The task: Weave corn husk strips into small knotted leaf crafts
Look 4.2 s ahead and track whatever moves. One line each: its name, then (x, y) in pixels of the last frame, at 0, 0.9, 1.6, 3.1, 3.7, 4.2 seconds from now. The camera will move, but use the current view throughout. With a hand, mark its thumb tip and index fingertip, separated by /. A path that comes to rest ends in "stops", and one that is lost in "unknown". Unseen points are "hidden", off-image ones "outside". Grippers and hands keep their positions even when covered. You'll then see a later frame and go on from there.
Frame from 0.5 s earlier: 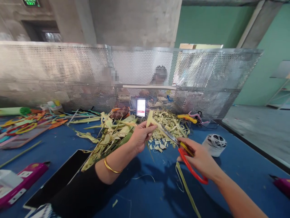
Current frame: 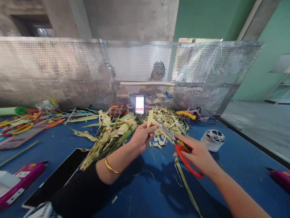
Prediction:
red and yellow scissors: (180, 148) (179, 148) (180, 148) (176, 149) (176, 150) (184, 142)
right hand: (175, 150)/(172, 136) (176, 149)/(172, 137) (175, 149)/(173, 137) (170, 150)/(169, 137) (170, 150)/(167, 139) (184, 143)/(185, 135)

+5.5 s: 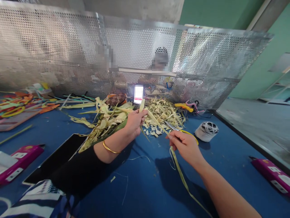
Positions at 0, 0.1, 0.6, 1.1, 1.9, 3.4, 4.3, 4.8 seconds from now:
pale corn husk strip: (142, 107) (142, 107) (142, 108) (149, 111) (177, 130) (170, 141) (169, 139) (170, 136)
left hand: (149, 111)/(145, 112) (149, 111)/(145, 113) (150, 112)/(147, 114) (151, 114)/(149, 115) (171, 138)/(164, 137) (170, 133)/(169, 136) (175, 140)/(171, 144) (175, 137)/(173, 144)
right hand: (168, 137)/(168, 143) (168, 137)/(168, 143) (168, 136)/(167, 141) (174, 168)/(175, 171) (182, 125)/(184, 127) (170, 134)/(172, 135) (173, 131)/(174, 132) (173, 131)/(175, 136)

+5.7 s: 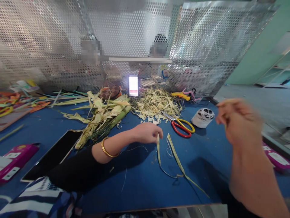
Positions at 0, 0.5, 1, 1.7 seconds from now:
long narrow green husk strip: (181, 166) (181, 166) (189, 162) (142, 164)
thin tapered husk strip: (159, 156) (175, 134) (176, 138) hidden
left hand: (157, 140)/(161, 139) (151, 112)/(150, 111) unknown
right hand: (219, 108)/(219, 113) (175, 140)/(177, 143) (176, 141)/(180, 144) (145, 123)/(141, 126)

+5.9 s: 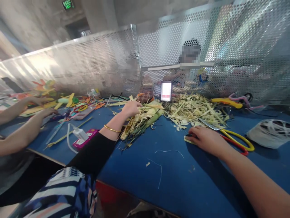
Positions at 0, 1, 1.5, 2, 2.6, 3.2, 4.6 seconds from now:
corn husk piece with trailing leaves: (144, 124) (148, 126) (150, 127) (164, 120) (168, 121) (173, 120) (154, 119)
left hand: (139, 110)/(141, 107) (154, 118)/(155, 116) (156, 116)/(156, 115) (167, 116)/(167, 119) (160, 120)/(164, 122) (166, 128)/(165, 121) (158, 107)/(158, 111)

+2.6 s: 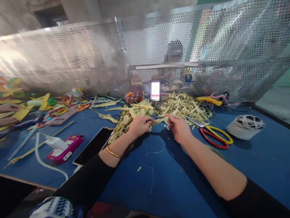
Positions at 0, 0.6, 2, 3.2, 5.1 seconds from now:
corn husk piece with trailing leaves: (158, 122) (163, 121) (144, 121) (152, 120) (149, 139)
left hand: (151, 121)/(154, 122) (157, 129)/(155, 122) (147, 108)/(148, 112) (154, 109)/(151, 115) unknown
right hand: (168, 114)/(167, 115) (174, 110)/(172, 112) (177, 108)/(177, 115) (163, 123)/(161, 125) (155, 134)/(156, 137)

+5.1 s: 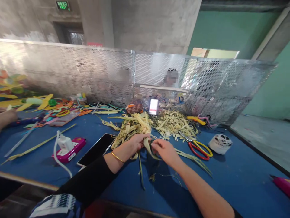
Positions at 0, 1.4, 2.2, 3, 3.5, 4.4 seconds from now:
red and yellow scissors: (197, 147) (172, 147) (169, 147) (178, 148) (206, 151) (224, 156)
corn husk piece with trailing leaves: (149, 147) (147, 139) (146, 142) (148, 139) (149, 140) (222, 126)
right hand: (154, 143)/(155, 146) (170, 144)/(165, 149) (162, 143)/(162, 150) (172, 146)/(173, 152) (197, 147)/(200, 148) (217, 126)/(212, 129)

